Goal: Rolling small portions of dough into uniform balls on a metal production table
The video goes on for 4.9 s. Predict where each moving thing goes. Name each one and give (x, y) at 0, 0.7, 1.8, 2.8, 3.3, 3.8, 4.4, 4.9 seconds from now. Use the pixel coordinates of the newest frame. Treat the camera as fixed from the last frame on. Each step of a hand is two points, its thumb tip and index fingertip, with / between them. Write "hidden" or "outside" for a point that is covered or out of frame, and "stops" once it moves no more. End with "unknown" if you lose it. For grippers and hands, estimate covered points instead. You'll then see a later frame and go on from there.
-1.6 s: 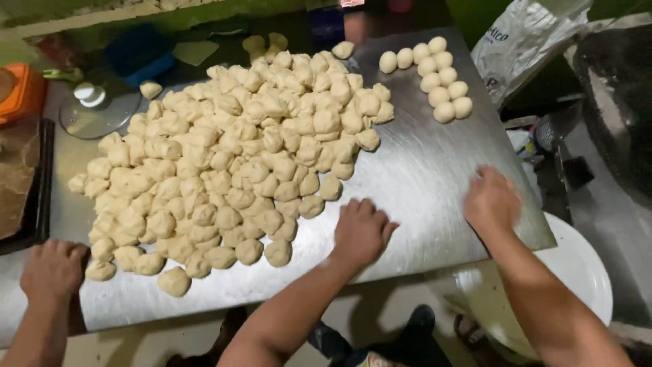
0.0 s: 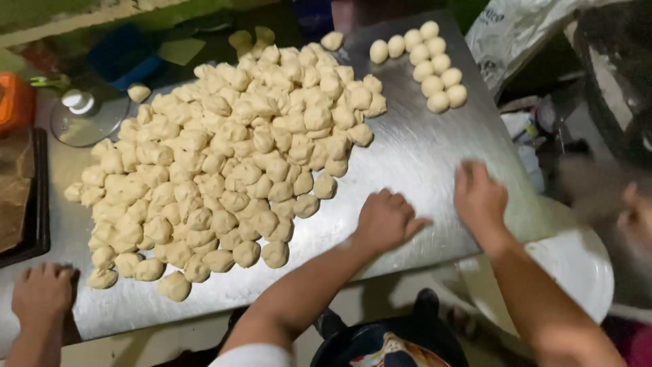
small dough ball: hidden hidden (387, 135) (378, 73) stops
small dough ball: hidden hidden (428, 129) (397, 65) stops
small dough ball: hidden hidden hidden (349, 171) (372, 190) (389, 203) hidden hidden
small dough ball: hidden hidden hidden (377, 115) (452, 202) (526, 235) hidden hidden
left hand: (416, 212)/(396, 211) (390, 217)/(384, 214) (385, 149)/(377, 112) (353, 176)/(345, 160) (357, 241)/(359, 230) (391, 215)/(375, 198) (389, 211)/(378, 206) (403, 220)/(388, 217)
right hand: (464, 170)/(472, 161) (472, 190)/(475, 180) (429, 144)/(423, 121) (380, 122)/(393, 102) (440, 211)/(465, 200) (511, 235)/(508, 224) (440, 179)/(452, 164) (434, 169)/(452, 162)

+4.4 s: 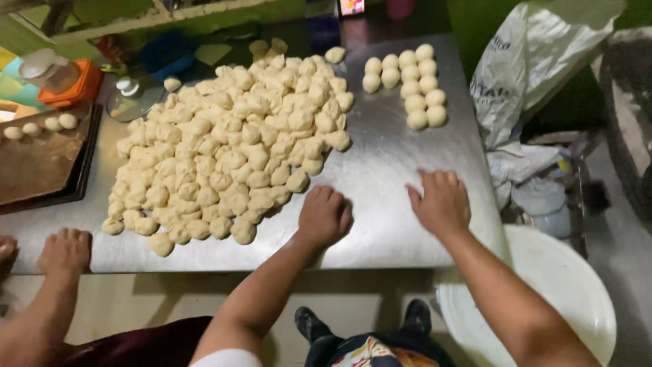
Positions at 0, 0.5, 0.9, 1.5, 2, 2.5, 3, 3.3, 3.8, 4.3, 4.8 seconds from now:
small dough ball: hidden hidden hidden hidden hidden hidden hidden hidden hidden (350, 164) (369, 103)
small dough ball: hidden hidden hidden hidden hidden hidden hidden hidden hidden (406, 187) (388, 100)
left hand: (350, 211)/(341, 205) (359, 220)/(350, 217) (351, 224)/(343, 225) (356, 184)/(342, 197) (360, 188)/(346, 201) (365, 189)/(350, 197) (344, 204)/(339, 197) (365, 216)/(359, 210) (370, 210)/(366, 208) (352, 174)/(345, 155) (341, 114)/(338, 99)
right hand: (407, 189)/(421, 178) (406, 180)/(426, 177) (429, 197)/(433, 204) (403, 176)/(407, 177) (389, 185)/(394, 175) (379, 169)/(384, 167) (395, 175)/(403, 169) (374, 205)/(379, 204) (388, 182)/(389, 180) (404, 193)/(401, 176) (384, 115)/(391, 85)

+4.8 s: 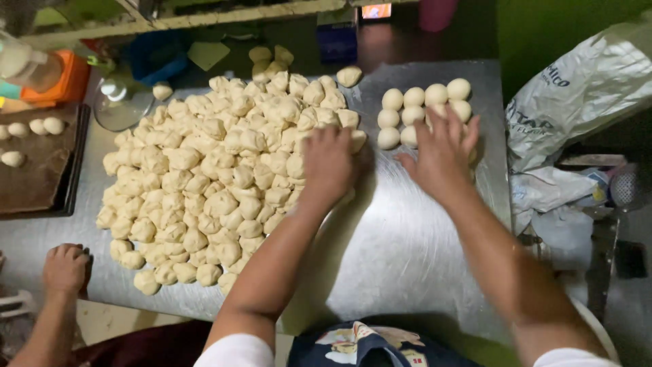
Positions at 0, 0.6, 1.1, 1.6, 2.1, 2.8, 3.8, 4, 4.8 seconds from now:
left hand: (351, 153)/(349, 133) (247, 179)/(245, 168) (360, 282)/(347, 278) (345, 288)/(328, 293) (344, 285)/(333, 277) (373, 248)/(357, 250) (363, 270)/(353, 260) (336, 303)/(331, 292) (341, 269)/(334, 266)
right hand: (403, 159)/(417, 124) (403, 256)/(411, 246) (438, 235)/(448, 225) (435, 290)/(438, 274) (437, 261)/(445, 250) (411, 235)/(418, 232) (421, 234)/(432, 231) (426, 277)/(429, 271) (407, 257)/(416, 255)

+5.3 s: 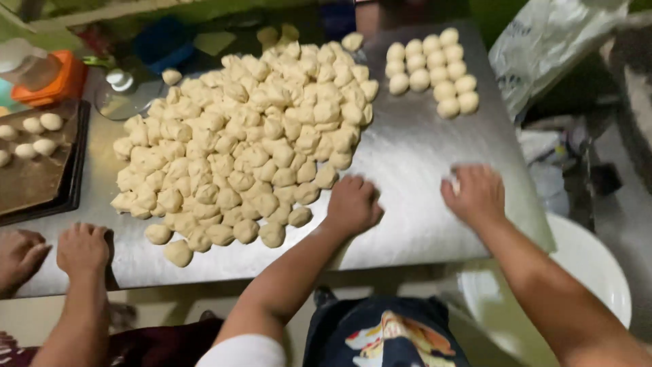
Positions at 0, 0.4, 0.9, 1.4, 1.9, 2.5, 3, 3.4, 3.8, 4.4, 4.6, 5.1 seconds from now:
small dough ball: hidden (432, 189) (425, 88) stops
small dough ball: hidden hidden hidden hidden (242, 220) (318, 254) hidden hidden hidden hidden hidden hidden
small dough ball: hidden hidden hidden hidden (308, 177) (350, 187) hidden hidden hidden hidden hidden hidden
left hand: (377, 202)/(370, 196) (376, 224)/(384, 196) (412, 95)/(398, 71) (332, 114)/(336, 106) (228, 222)/(228, 210) (305, 275)/(304, 261) (387, 207)/(371, 206) (376, 227)/(360, 229) (370, 240)/(357, 238) (377, 201)/(364, 207) (394, 167)/(378, 180) (412, 173)/(390, 186)
right hand: (445, 182)/(454, 171) (426, 206)/(427, 171) (422, 98)/(434, 78) (397, 128)/(401, 103) (308, 190)/(312, 176) (357, 190)/(365, 185) (443, 179)/(450, 171) (471, 199)/(479, 183) (478, 222)/(484, 207) (462, 184)/(463, 167) (446, 164)/(448, 153) (451, 163)/(455, 151)

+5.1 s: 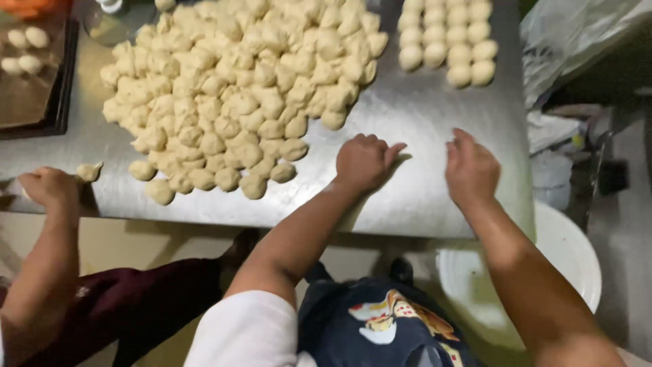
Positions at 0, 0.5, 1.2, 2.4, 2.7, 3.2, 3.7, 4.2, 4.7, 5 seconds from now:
left hand: (403, 147)/(379, 157) (386, 173)/(367, 173) (356, 184)/(349, 181) (419, 81)/(406, 59) (346, 124)/(334, 104) (218, 104)/(189, 75) (350, 192)/(332, 194) (339, 197)/(322, 204) (347, 157)/(329, 170) (364, 158)/(350, 160)
right hand: (449, 142)/(456, 130) (469, 154)/(483, 146) (470, 178)/(474, 165) (427, 77)/(440, 53) (413, 90)/(427, 63) (325, 133)/(328, 123) (460, 182)/(474, 170) (468, 201)/(465, 186) (444, 161)/(453, 146) (450, 138)/(460, 130)

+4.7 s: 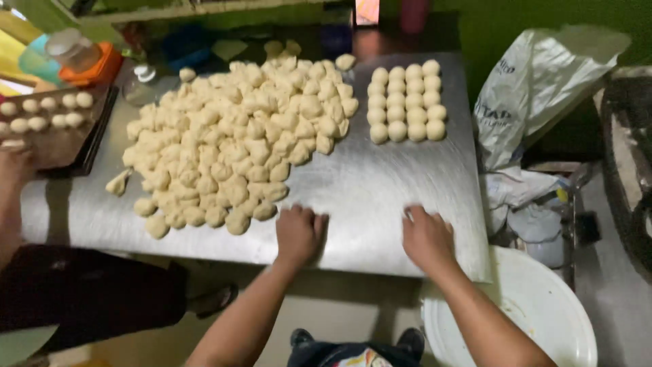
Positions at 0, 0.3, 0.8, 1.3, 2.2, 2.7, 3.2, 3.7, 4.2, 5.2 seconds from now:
small dough ball: hidden hidden hidden hidden hidden hidden (357, 192) (416, 147) stops
small dough ball: hidden hidden hidden hidden hidden hidden (392, 204) (437, 145) (432, 146) (432, 146)
left hand: (323, 196)/(309, 207) (339, 198)/(329, 200) (335, 217)/(324, 218) (330, 212)/(317, 222) (353, 194)/(346, 197) (358, 203)/(357, 195) (353, 205)/(356, 177) (351, 134)/(342, 113) (215, 156)/(215, 145) (329, 236)/(314, 243)
right hand: (410, 200)/(418, 188) (415, 181)/(425, 174) (412, 194)/(419, 185) (407, 210)/(412, 197) (374, 183)/(385, 181) (372, 179)/(379, 183) (392, 211)/(394, 189) (432, 144)/(443, 127) (309, 151)/(313, 133) (414, 250)/(414, 245)

